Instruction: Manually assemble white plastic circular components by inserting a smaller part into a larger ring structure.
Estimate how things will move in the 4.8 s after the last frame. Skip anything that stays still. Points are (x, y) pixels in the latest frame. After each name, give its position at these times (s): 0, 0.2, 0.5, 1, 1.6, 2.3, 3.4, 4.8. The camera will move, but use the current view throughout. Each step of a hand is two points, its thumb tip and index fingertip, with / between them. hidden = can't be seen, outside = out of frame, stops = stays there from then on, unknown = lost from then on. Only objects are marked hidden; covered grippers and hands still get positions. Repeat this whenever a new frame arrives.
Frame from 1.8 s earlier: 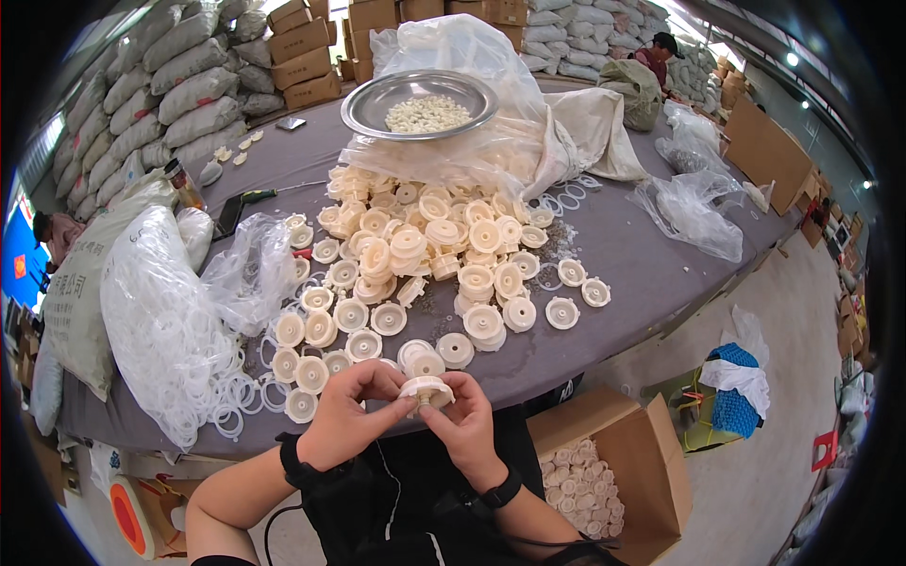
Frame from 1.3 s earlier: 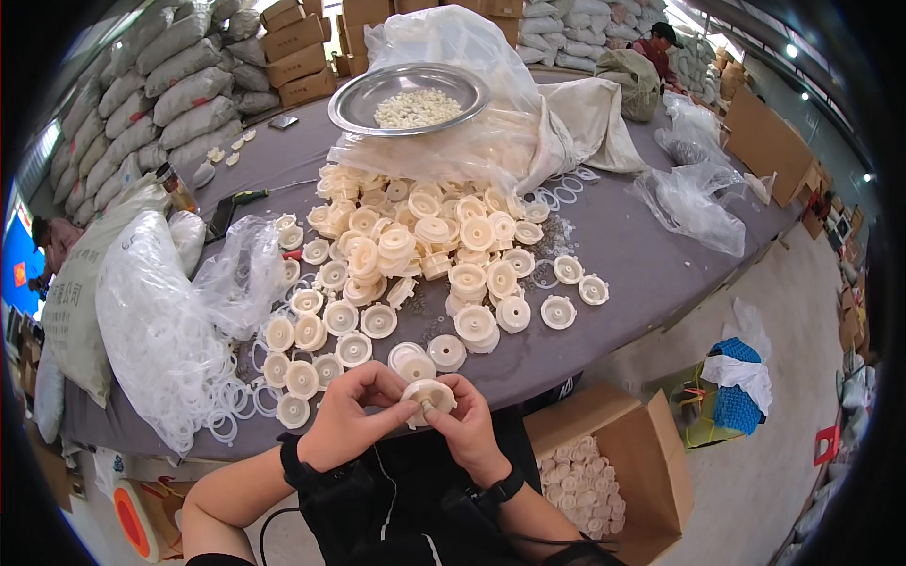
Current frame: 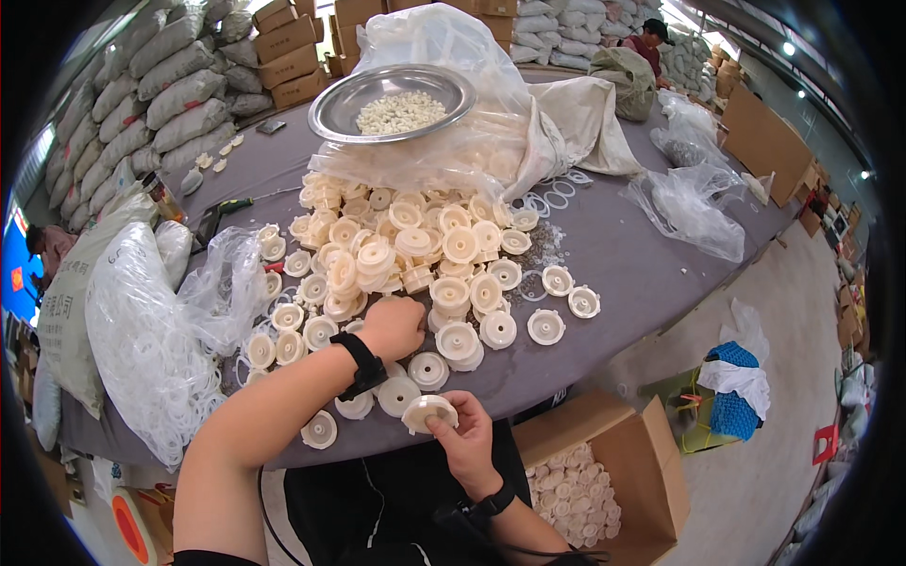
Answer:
white plastic round cap: (429, 413) (427, 418) (414, 440) (369, 504) (367, 512) (368, 507) (311, 360) (311, 360)
left hand: (415, 335)/(413, 330) (421, 337)/(416, 330) (398, 413)/(405, 401) (360, 477)/(371, 469) (359, 489)/(371, 479) (368, 526)/(373, 491) (230, 316)/(230, 310) (223, 328)/(226, 324)
right hand: (428, 419)/(435, 400) (425, 423)/(435, 409) (423, 438)/(431, 427) (391, 492)/(385, 484) (386, 499)/(384, 488) (397, 496)/(388, 486) (407, 440)/(406, 420) (408, 388)/(406, 374)

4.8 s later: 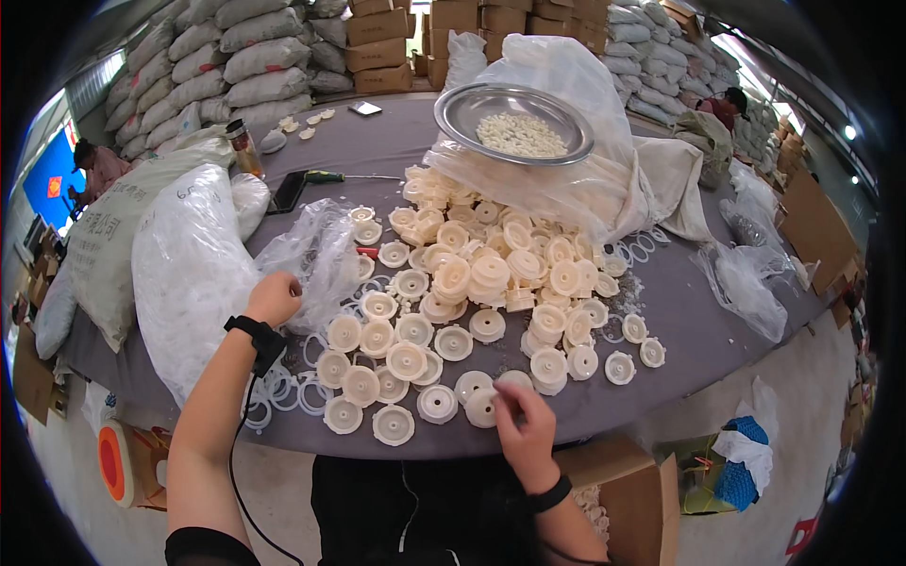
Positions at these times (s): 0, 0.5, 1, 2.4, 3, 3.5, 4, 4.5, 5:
white plastic round cap: (548, 365) (548, 365) (548, 365) (548, 365) (548, 365) (548, 365) (553, 367) (546, 375) (540, 419)
small white plastic stem: hidden hidden hidden (537, 398) (512, 398) (514, 398) (557, 399) (575, 398) (589, 404)
left hand: (294, 298)/(296, 294) (332, 290)/(337, 282) (392, 296)/(385, 290) (467, 355)/(477, 352) (497, 403)/(510, 391) (503, 405)/(521, 382) (540, 368)/(551, 347) (528, 380)/(538, 357) (521, 435)/(541, 415)
right hand: (496, 401)/(498, 388) (488, 363)/(499, 354) (498, 393)/(500, 384) (536, 402)/(532, 390) (529, 400)/(518, 392) (526, 405)/(518, 395) (565, 404)/(560, 396) (577, 405)/(578, 393) (590, 411)/(593, 399)

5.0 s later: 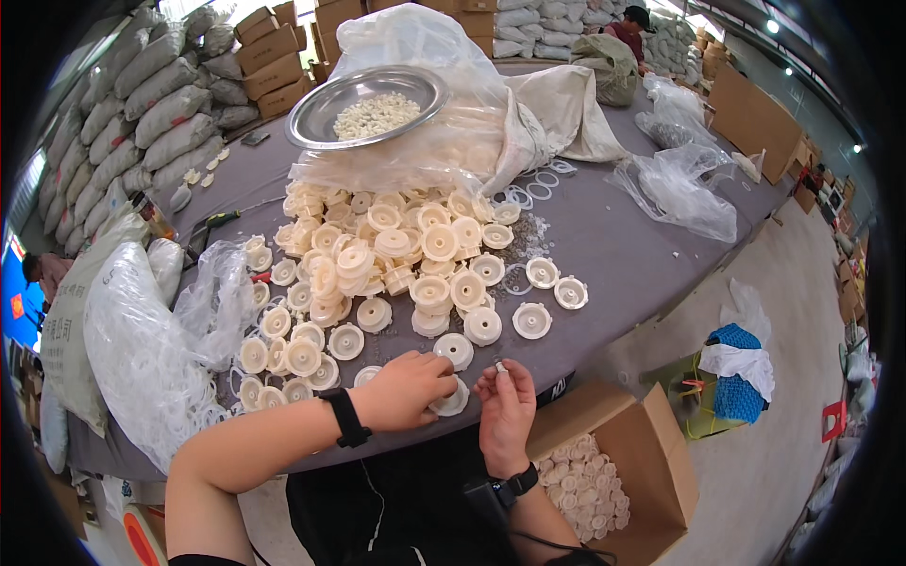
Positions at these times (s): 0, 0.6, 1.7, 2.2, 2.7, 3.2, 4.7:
white plastic round cap: (453, 351) (464, 344) (371, 402) (370, 407) (382, 428) (380, 443) (408, 417)
small white plastic stem: (501, 368) (499, 370) (381, 414) hidden hidden hidden hidden
left hand: (436, 417)/(448, 392) (460, 358)/(463, 332) (353, 420)/(351, 386) (347, 428)/(346, 404) (355, 446)/(356, 421) (363, 445)/(368, 432) (307, 320)/(309, 313)
right hand: (504, 375)/(505, 361) (502, 376)/(502, 363) (389, 428)/(382, 411) (387, 425)/(395, 399) (384, 436)/(393, 411) (379, 447)/(383, 431) (408, 421)/(414, 404)

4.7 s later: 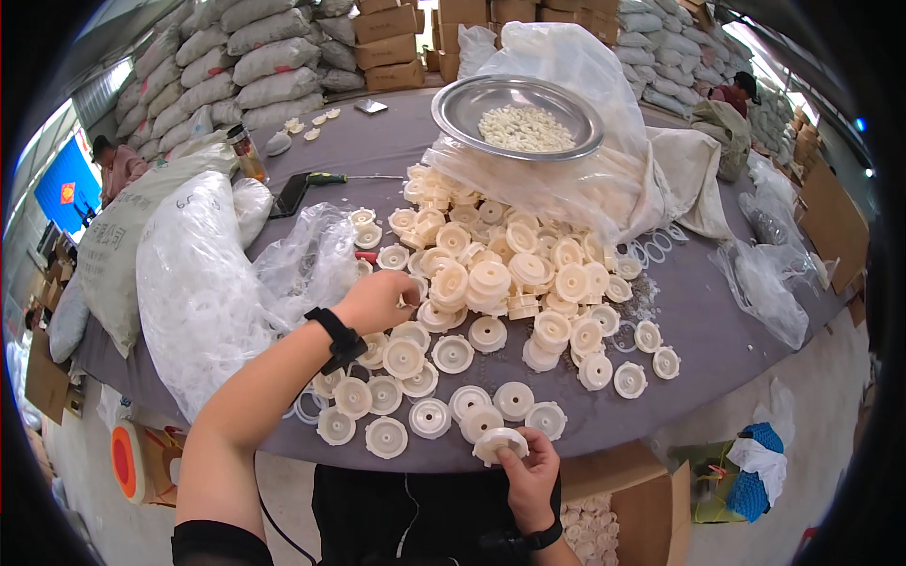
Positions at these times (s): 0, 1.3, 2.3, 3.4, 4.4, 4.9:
white plastic round cap: (500, 446) (498, 456) (502, 451) (478, 498) (484, 505) (477, 512)
left hand: (411, 316)/(414, 310) (483, 326)/(490, 318) (498, 338)/(495, 337) (485, 491)/(495, 485) (470, 523)/(496, 489) (469, 546)/(488, 514)
right hand: (498, 450)/(508, 433) (514, 466)/(521, 449) (515, 460)/(523, 445) (490, 503)/(500, 493) (487, 514)/(496, 501) (490, 516)/(495, 510)

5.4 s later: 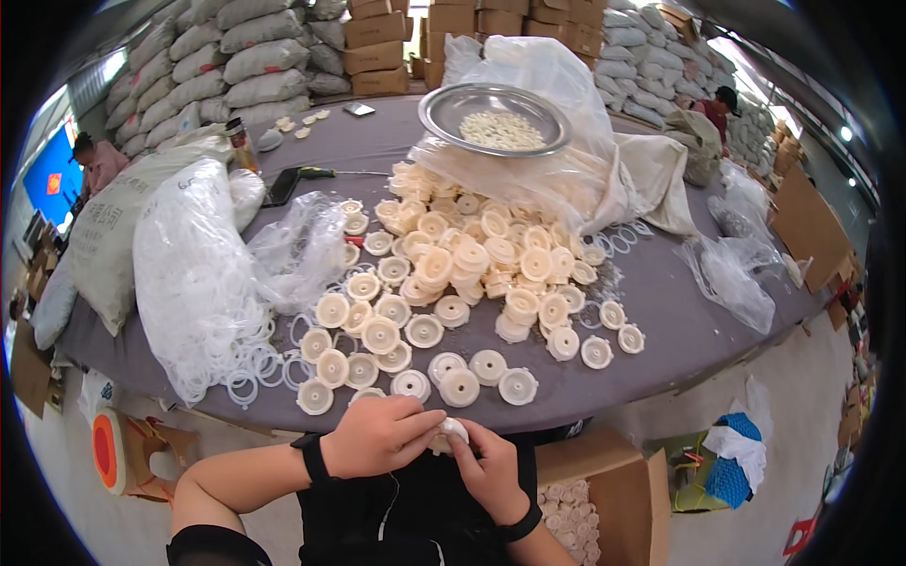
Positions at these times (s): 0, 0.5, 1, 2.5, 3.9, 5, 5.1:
white plastic round cap: (447, 433) (413, 371) (417, 337) stops
left hand: (429, 435)/(441, 418) (406, 359)/(404, 345) (370, 270)/(369, 266) (289, 275)/(290, 272) (283, 331)/(283, 325) (295, 268)/(294, 264) (292, 269)/(293, 264)
right hand: (447, 439)/(452, 429) (457, 416)/(449, 430) (445, 432)/(442, 439) stops

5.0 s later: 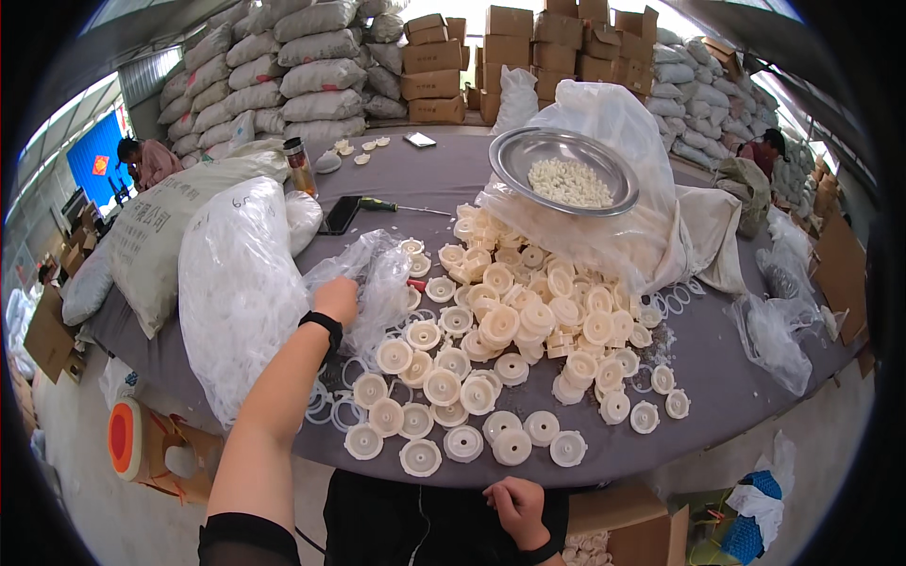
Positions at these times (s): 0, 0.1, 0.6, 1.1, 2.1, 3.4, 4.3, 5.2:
white plastic round cap: (568, 449) (568, 449) (568, 449) (555, 452) (552, 453) (548, 455) (544, 455) (541, 455)
left hand: (352, 302)/(351, 298) (349, 302)/(350, 297) (341, 299)/(340, 294) (361, 312)/(368, 303) (345, 282)/(347, 270) (357, 338)/(359, 334) (350, 300)/(351, 296) (497, 422)/(505, 417)
right hand: (497, 485)/(489, 494) (497, 486)/(489, 495) (498, 489)/(495, 492) (539, 456)/(574, 428) (537, 454)/(568, 430) (537, 454)/(560, 432) (550, 453)/(569, 431) (543, 440)/(547, 431)

